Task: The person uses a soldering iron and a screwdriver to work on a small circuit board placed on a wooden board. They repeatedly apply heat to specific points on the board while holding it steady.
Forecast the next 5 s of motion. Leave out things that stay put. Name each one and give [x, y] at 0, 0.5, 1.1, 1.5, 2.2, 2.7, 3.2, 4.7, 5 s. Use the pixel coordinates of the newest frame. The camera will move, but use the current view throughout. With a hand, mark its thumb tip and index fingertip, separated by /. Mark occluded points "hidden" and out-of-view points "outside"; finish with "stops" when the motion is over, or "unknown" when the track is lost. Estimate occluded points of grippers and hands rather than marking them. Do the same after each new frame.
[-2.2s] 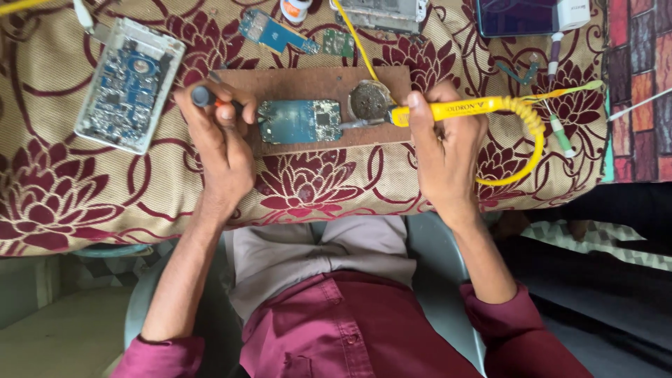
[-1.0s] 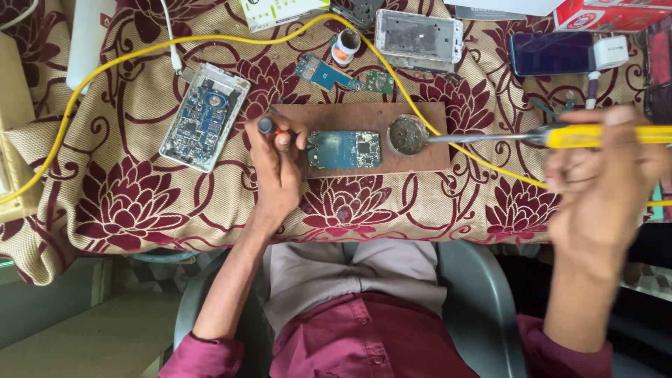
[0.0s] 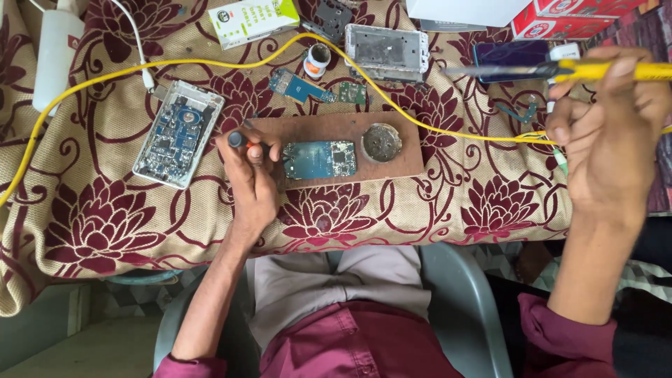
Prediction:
yellow soldering iron: [588, 69] [644, 10] [524, 150] [454, 171] [442, 179] stops
orange and black screwdriver: [245, 143] [248, 142] [247, 146] [251, 149] [254, 151] stops
left hand: [251, 146]/[255, 138] [252, 143]/[255, 138] [253, 147]/[258, 143] [259, 148]/[260, 143] [262, 150]/[263, 146] stops
right hand: [620, 71]/[591, 81] outside/[629, 48] [551, 134]/[524, 139] [477, 166]/[465, 162] [452, 180]/[444, 173] [458, 176]/[449, 173] stops

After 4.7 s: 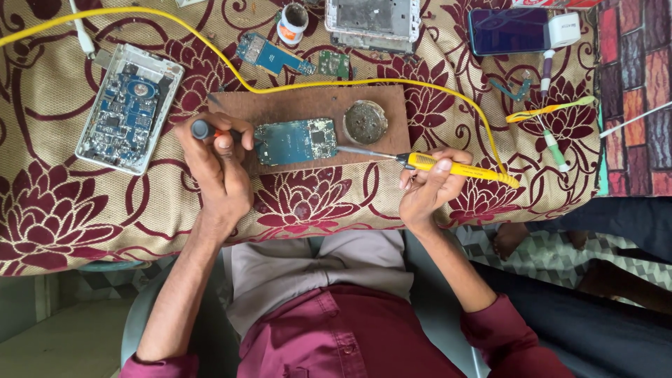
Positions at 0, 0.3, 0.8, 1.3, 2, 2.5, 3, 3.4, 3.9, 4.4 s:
yellow soldering iron: [428, 163] [428, 162] [429, 158] [427, 164] [428, 155] [430, 165] [430, 161] [461, 147] [438, 146] [441, 141]
orange and black screwdriver: [212, 132] [214, 130] [212, 129] [211, 128] [208, 127] [204, 123] stops
left hand: [221, 134]/[223, 126] [223, 132]/[224, 122] [222, 130]/[223, 123] [219, 128]/[223, 123] [219, 127]/[219, 121] [216, 125]/[219, 123] [214, 123]/[214, 116] stops
right hand: [447, 160]/[436, 156] [447, 160]/[436, 155] [445, 156]/[438, 155] [433, 155]/[433, 159] [427, 135]/[433, 157] [431, 146]/[435, 165] [433, 143]/[435, 161] [483, 136]/[475, 146] [444, 135]/[444, 144] [444, 129]/[444, 137]

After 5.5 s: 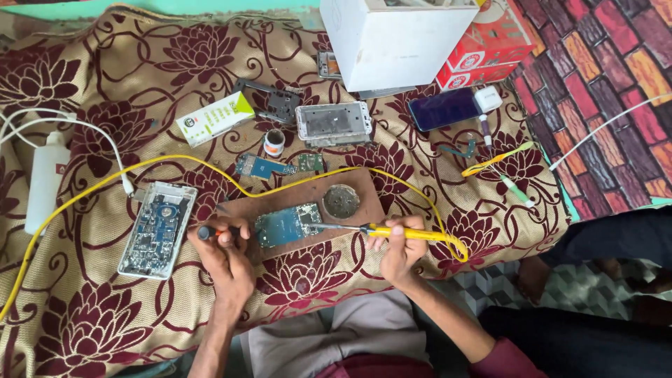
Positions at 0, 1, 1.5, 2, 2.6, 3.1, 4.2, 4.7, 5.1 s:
yellow soldering iron: [391, 232] [387, 231] [384, 229] [387, 227] [378, 230] [370, 217] [378, 209] stops
right hand: [398, 225]/[392, 225] [388, 230]/[381, 228] [387, 227]/[380, 227] [390, 225]/[383, 223] [379, 222]/[378, 227] [362, 204]/[376, 216] [373, 195]/[380, 217] [375, 189]/[381, 206] [366, 192]/[376, 211]

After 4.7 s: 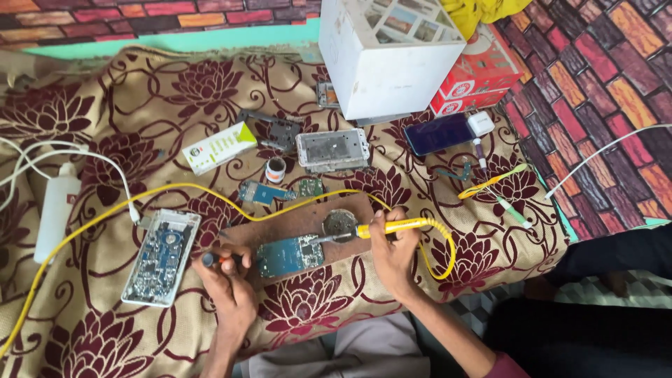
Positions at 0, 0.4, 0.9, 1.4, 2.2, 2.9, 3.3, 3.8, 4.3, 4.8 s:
yellow soldering iron: [380, 229] [379, 230] [377, 229] [368, 228] [383, 242] [380, 263] [381, 257] stops
right hand: [374, 215]/[381, 231] [364, 218]/[375, 236] [363, 218]/[372, 235] [359, 225]/[359, 232] [382, 234]/[375, 234] [384, 265]/[376, 256] [386, 257]/[377, 254] [386, 254]/[376, 255] stops

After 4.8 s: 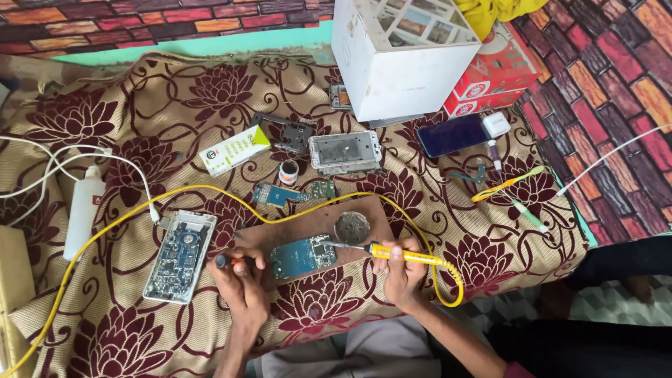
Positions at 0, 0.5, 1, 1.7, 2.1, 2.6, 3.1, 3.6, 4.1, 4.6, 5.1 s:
yellow soldering iron: [391, 253] [392, 253] [386, 247] [385, 239] [384, 239] [384, 238] [389, 234] [394, 231] [426, 225] [422, 232] [419, 229]
orange and black screwdriver: [232, 260] [232, 260] [230, 258] [165, 327] [227, 250] stops
left hand: [238, 262]/[241, 256] [236, 259]/[240, 254] [237, 260]/[240, 254] [169, 335]/[187, 308] [226, 251]/[233, 249] stops
right hand: [394, 249]/[387, 250] [395, 249]/[387, 251] [379, 236]/[385, 250] [375, 230]/[384, 245] [376, 228]/[385, 242] [374, 226]/[385, 243] [379, 221]/[390, 240] [388, 221]/[396, 241] [431, 213]/[422, 224] [428, 212]/[423, 228] [420, 213]/[418, 231]

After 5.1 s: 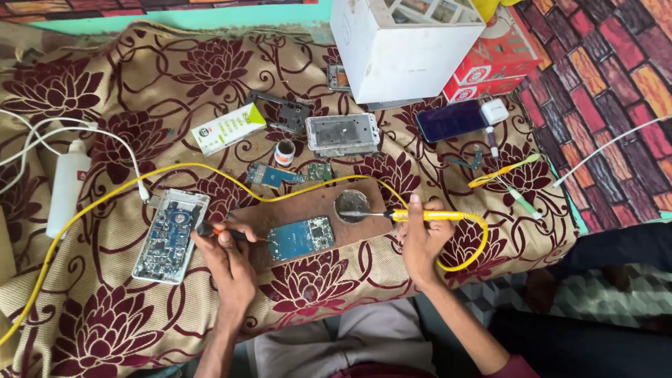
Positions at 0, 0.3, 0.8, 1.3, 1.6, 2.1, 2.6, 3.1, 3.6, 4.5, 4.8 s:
yellow soldering iron: [414, 215] [413, 205] [415, 208] [410, 211] [421, 206] [412, 211] [413, 211] [411, 210] [405, 212] stops
right hand: [415, 199]/[413, 216] [414, 191]/[411, 208] [421, 192]/[415, 210] [413, 196]/[409, 214] [427, 191]/[422, 210] [416, 198]/[411, 213] [415, 198]/[412, 212] [415, 197]/[411, 210] [405, 201]/[405, 213] [399, 203]/[400, 213] [405, 202]/[403, 211]

